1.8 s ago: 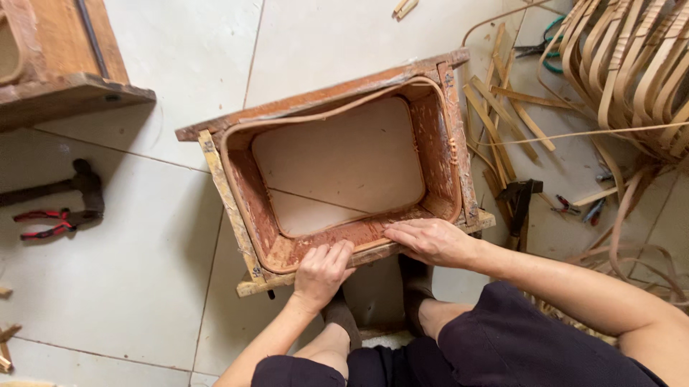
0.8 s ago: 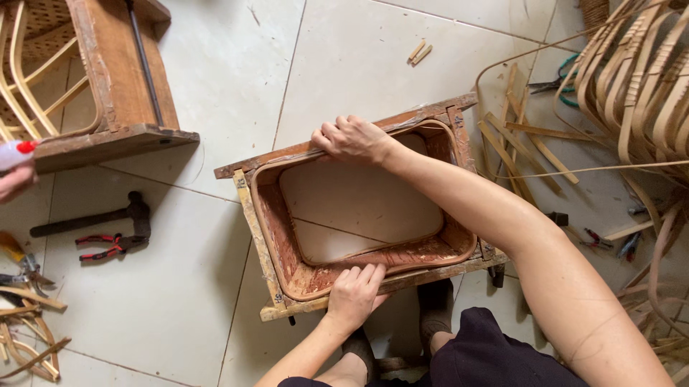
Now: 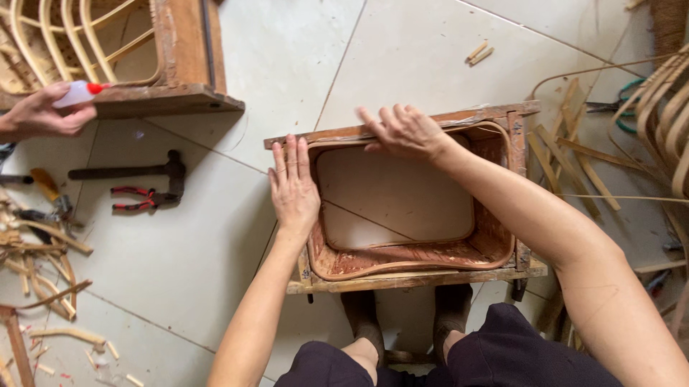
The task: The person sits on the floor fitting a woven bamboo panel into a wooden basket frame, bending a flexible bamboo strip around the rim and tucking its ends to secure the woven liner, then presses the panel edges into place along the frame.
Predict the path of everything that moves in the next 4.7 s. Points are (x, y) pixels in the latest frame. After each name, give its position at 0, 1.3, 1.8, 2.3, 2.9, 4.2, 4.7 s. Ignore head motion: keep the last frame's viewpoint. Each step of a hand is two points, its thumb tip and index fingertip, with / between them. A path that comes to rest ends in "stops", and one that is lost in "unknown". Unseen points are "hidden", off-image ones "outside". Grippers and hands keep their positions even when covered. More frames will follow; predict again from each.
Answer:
woven bamboo panel loop: hidden outside hidden hidden (384, 145) (453, 237) (445, 241)
left hand: (302, 176)/(298, 139) outside unknown
right hand: (370, 149)/(362, 112) (402, 236)/(387, 225) (409, 245)/(398, 235) (418, 254)/(407, 245) outside (479, 216)/(468, 194) (464, 257)/(458, 214)

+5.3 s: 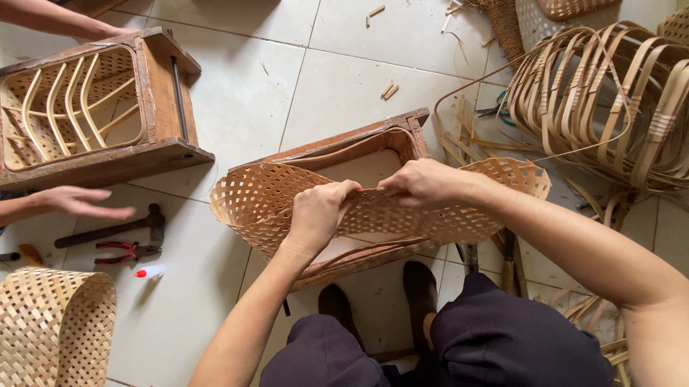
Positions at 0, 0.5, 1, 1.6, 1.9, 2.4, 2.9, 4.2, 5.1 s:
woven bamboo panel loop: (375, 206) (299, 212) (322, 213) (347, 200) (347, 204) (338, 204) (339, 209) (345, 203) (354, 208)
left hand: (355, 199)/(357, 189) (51, 272)/(70, 224) (182, 267)/(189, 234) (266, 240)/(258, 212) (274, 228)/(262, 213) (279, 221)/(266, 215) (285, 223)/(265, 215) (329, 216)/(330, 208) (361, 214)/(356, 198)
right hand: (390, 206)/(378, 192) (335, 207)/(312, 206) (352, 211)/(336, 203) (375, 195)/(355, 186) (365, 203)/(356, 200) (348, 206)/(350, 206) (348, 207)/(348, 203) (362, 206)/(354, 178) (420, 199)/(419, 182)

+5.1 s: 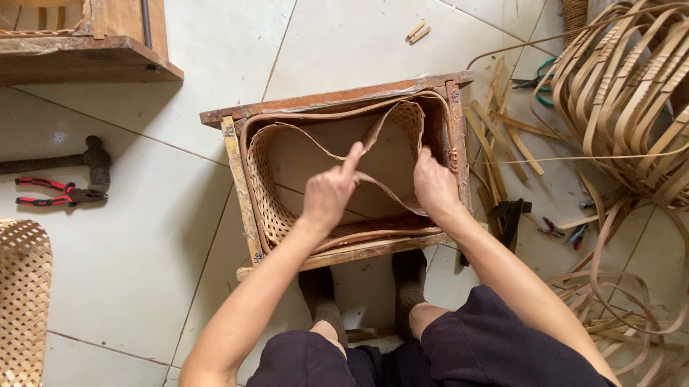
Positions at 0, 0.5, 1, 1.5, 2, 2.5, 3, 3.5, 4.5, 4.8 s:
woven bamboo panel loop: (350, 172) (350, 198) (348, 201) (345, 210) (347, 210) (346, 210) (346, 212) (356, 215) (349, 217) (348, 218)
left hand: (360, 182)/(357, 163) (284, 142)/(281, 128) (264, 144)/(261, 139) (256, 142)/(239, 122) (249, 137)/(247, 125) (248, 158)/(224, 132) (246, 167)/(234, 152) (316, 140)/(313, 124) (351, 146)/(342, 149) (345, 126)/(340, 123)
right hand: (425, 172)/(427, 152) (406, 152)/(409, 135) (351, 167)/(350, 163) (338, 150)/(340, 137) (347, 128)/(333, 118) (342, 126)/(332, 119) (338, 128)/(333, 122) (422, 136)/(452, 94) (445, 170)/(456, 135) (447, 168)/(458, 135)

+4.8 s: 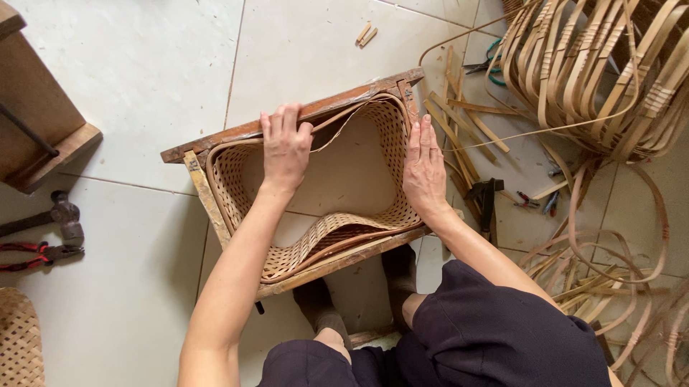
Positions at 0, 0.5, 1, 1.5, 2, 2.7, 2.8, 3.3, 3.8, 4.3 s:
woven bamboo panel loop: (328, 223) (327, 223) (326, 226) (335, 222) (313, 239) (326, 241) (329, 238) (329, 237) (333, 236) (334, 232)
left hand: (311, 133)/(305, 131) (309, 139)/(306, 138) (307, 136)/(304, 130) (347, 198)/(327, 159) (357, 270)/(349, 228) (345, 214)/(325, 171) (330, 178)/(308, 119) (325, 148)/(297, 118) (323, 135)/(295, 119) (321, 143)/(297, 117)
right hand: (416, 157)/(419, 125) (415, 159)/(418, 126) (412, 162)/(417, 125) (364, 196)/(356, 172) (334, 227)/(324, 228) (334, 222)/(325, 217) (323, 201)/(317, 197) (301, 164)/(300, 161) (297, 164)/(297, 160) (307, 163)/(298, 159)

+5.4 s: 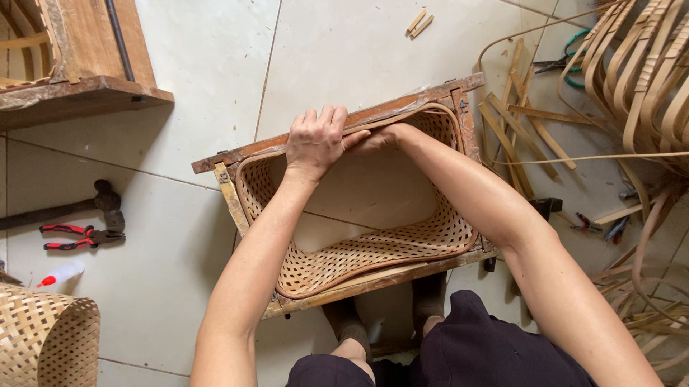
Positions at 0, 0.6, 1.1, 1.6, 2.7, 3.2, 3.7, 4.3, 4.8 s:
woven bamboo panel loop: (366, 247) (364, 249) (375, 266) stops
long thin flexible bamboo strip: (592, 157) (592, 157) (592, 157) (575, 120) (343, 137) (347, 130) (363, 132) (353, 136) (357, 148)
left hand: (368, 133)/(334, 121) (368, 135)/(332, 123) (364, 152)/(334, 107) (381, 202)/(383, 189) (399, 234)/(403, 227) (377, 241)/(380, 232) (374, 229)/(375, 224) (329, 168)/(323, 155) (328, 163)/(331, 164)
right hand: (345, 149)/(340, 148) (321, 181)/(314, 162) (458, 173)/(449, 158) (571, 129)/(554, 120) (407, 131)/(405, 124) (419, 103)/(431, 96) (452, 128)/(436, 110) (455, 167)/(443, 132) (439, 158)/(427, 127)

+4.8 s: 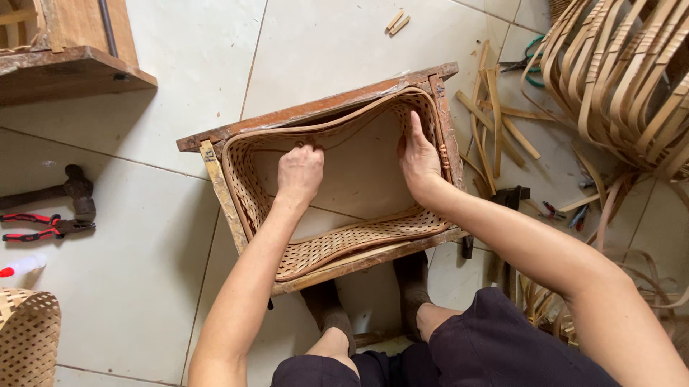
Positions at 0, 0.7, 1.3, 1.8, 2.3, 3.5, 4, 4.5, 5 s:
woven bamboo panel loop: (350, 239) (350, 239) (350, 239) (350, 239) (350, 239) (366, 248) (361, 252) (358, 246) (343, 256)
long thin flexible bamboo strip: (339, 143) (337, 236) (327, 232) (324, 228) (342, 236) (356, 260) (358, 243) (358, 243) hidden
left hand: (310, 159)/(313, 160) (304, 201)/(303, 200) (293, 240)/(288, 228) (298, 232)/(298, 235) (319, 244)/(342, 234) (343, 288)/(346, 266) (353, 239)/(339, 204) (342, 142)/(315, 122) (306, 150)/(292, 106)
right hand: (415, 156)/(404, 126) (358, 221)/(344, 222) (353, 228)/(346, 214) (347, 214)/(344, 207) (368, 230)/(353, 232) (373, 283)/(356, 265) (376, 293)/(363, 274) (369, 292)/(356, 272) (467, 210)/(466, 193)

